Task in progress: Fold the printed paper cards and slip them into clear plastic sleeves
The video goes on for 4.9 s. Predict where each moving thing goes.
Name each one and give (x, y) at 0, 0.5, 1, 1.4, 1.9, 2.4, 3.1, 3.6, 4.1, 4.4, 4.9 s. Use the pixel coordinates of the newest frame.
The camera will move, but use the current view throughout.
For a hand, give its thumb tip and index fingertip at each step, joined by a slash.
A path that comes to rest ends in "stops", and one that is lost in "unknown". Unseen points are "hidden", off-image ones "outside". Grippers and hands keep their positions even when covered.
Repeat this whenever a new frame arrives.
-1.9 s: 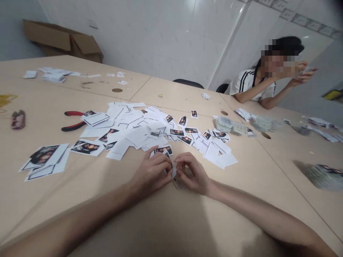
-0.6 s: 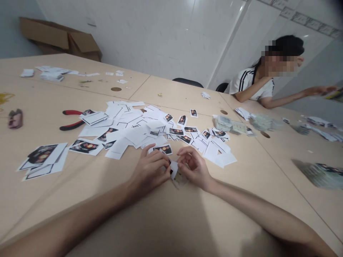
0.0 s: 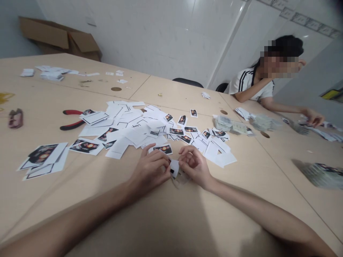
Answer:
left hand: (170, 165)/(168, 171) (167, 164)/(172, 162) (171, 169)/(177, 166) (171, 166)/(174, 168) (172, 166)/(175, 169) (169, 167)/(179, 171) (170, 167)/(177, 171) (170, 167)/(177, 172) (169, 166)/(175, 171) (168, 166)/(174, 171) (168, 164)/(174, 168)
right hand: (181, 162)/(184, 157) (175, 168)/(176, 154) (181, 160)/(181, 151) (179, 163)/(179, 152) (180, 162)/(180, 150) (181, 162)/(181, 150) (181, 162)/(181, 150) (181, 162)/(181, 149) (181, 160)/(181, 149) (181, 159)/(184, 157) (182, 157)/(184, 156)

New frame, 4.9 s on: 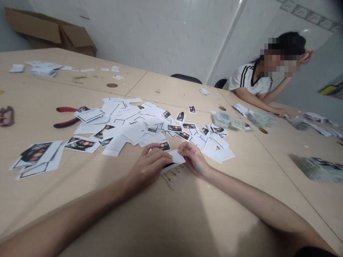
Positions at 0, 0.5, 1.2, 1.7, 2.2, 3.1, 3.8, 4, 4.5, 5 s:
white backing paper: (177, 156) (178, 156) (179, 155) (179, 155) (180, 154) (181, 152) (181, 151) stops
right hand: (179, 153)/(181, 152) (180, 152)/(181, 152) (181, 150)/(182, 152) (182, 149)/(183, 151) (183, 149)/(184, 150) (184, 147)/(185, 147) (184, 144)/(187, 144) (185, 144)/(187, 143) (186, 142)/(188, 142) (187, 141)/(189, 141)

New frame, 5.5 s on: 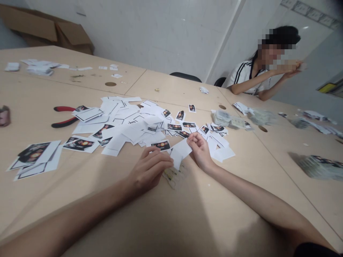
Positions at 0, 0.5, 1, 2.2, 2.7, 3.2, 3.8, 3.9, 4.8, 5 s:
white backing paper: (183, 148) (180, 151) (174, 152) (170, 147) (171, 146) (171, 146) (173, 143) (173, 143) (169, 147) (169, 149)
left hand: (165, 165)/(173, 167) (167, 160)/(173, 156) (166, 157)/(170, 147) (167, 173)/(177, 170) (167, 175)/(178, 174) (167, 175)/(178, 173) (168, 175)/(177, 172) (168, 175)/(177, 172) (165, 167)/(172, 169) (164, 159)/(168, 160)
right hand: (188, 140)/(190, 140) (185, 145)/(181, 142) (180, 154)/(176, 143) (179, 157)/(175, 153) (180, 154)/(177, 152) (181, 153)/(178, 152) (183, 151)/(180, 150) (182, 151)/(180, 150) (178, 152)/(176, 153) (178, 154)/(175, 156)

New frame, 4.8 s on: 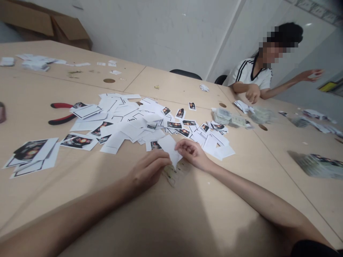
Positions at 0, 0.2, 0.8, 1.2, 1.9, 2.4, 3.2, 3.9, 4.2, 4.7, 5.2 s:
small printed photo card: (173, 154) (172, 156) (170, 155) (170, 149) (176, 159) (177, 161) (175, 158) (175, 158) (175, 159) (174, 159) (175, 166)
white backing paper: (168, 145) (168, 147) (169, 148) (169, 145) (175, 150) (180, 144) (183, 140) (184, 138) (185, 137) (185, 136) (190, 133)
left hand: (164, 165)/(171, 167) (163, 157)/(168, 158) (162, 151)/(162, 150) (161, 151)/(162, 152) (168, 171)/(174, 174) (171, 172)/(175, 172) (167, 165)/(171, 167) (167, 164)/(170, 167) (167, 164)/(170, 167) (167, 165)/(170, 167) (167, 169)/(171, 174)
right hand: (178, 150)/(176, 151) (177, 153)/(175, 154) (175, 152)/(174, 153) (178, 149)/(175, 149) (179, 154)/(177, 136) (181, 148)/(179, 144) (184, 144)/(181, 139) (185, 142)/(182, 136) (185, 141)/(182, 136) (186, 140)/(183, 135) (190, 134)/(189, 132)

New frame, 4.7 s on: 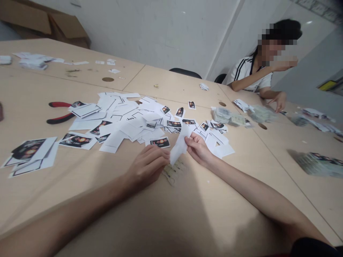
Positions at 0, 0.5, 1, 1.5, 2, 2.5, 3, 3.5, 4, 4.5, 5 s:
small printed photo card: (174, 158) (174, 165) (159, 145) (159, 145) (165, 153) (168, 152) (169, 155) (171, 156) (174, 157) (174, 154) (181, 143)
white backing paper: (185, 135) (190, 132) (181, 144) hidden hidden hidden hidden hidden hidden hidden hidden
left hand: (167, 163)/(169, 166) (166, 168)/(170, 173) (160, 149)/(154, 144) (164, 152)/(157, 140) (166, 157)/(171, 147) (165, 157)/(174, 147) (167, 159)/(174, 145) (172, 165)/(170, 139) (172, 164)/(171, 143) (170, 160)/(168, 144) (169, 159)/(170, 143)
right hand: (185, 139)/(182, 134) (189, 133)/(188, 131) (184, 146)/(186, 148) (186, 141)/(185, 127) (175, 167)/(166, 153) (176, 168)/(165, 158) (175, 168)/(166, 149) (174, 169)/(168, 147) (176, 170)/(172, 148) (176, 170)/(175, 146) (183, 151)/(182, 136)

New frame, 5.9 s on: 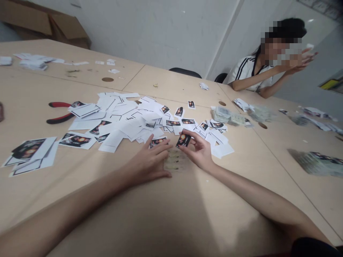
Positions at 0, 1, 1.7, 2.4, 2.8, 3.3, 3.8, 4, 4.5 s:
small printed photo card: (184, 140) (173, 156) (173, 160) (173, 161) (173, 161) (173, 161) stops
left hand: (170, 176)/(172, 162) (165, 160)/(174, 147) (165, 160)/(178, 153) (162, 162)/(177, 150) (163, 162)/(177, 150) (166, 165)/(178, 151) (169, 165)/(178, 149) (170, 165)/(178, 150) (171, 165)/(179, 153)
right hand: (181, 148)/(183, 132) (174, 162)/(168, 149) (174, 167)/(167, 154) stops

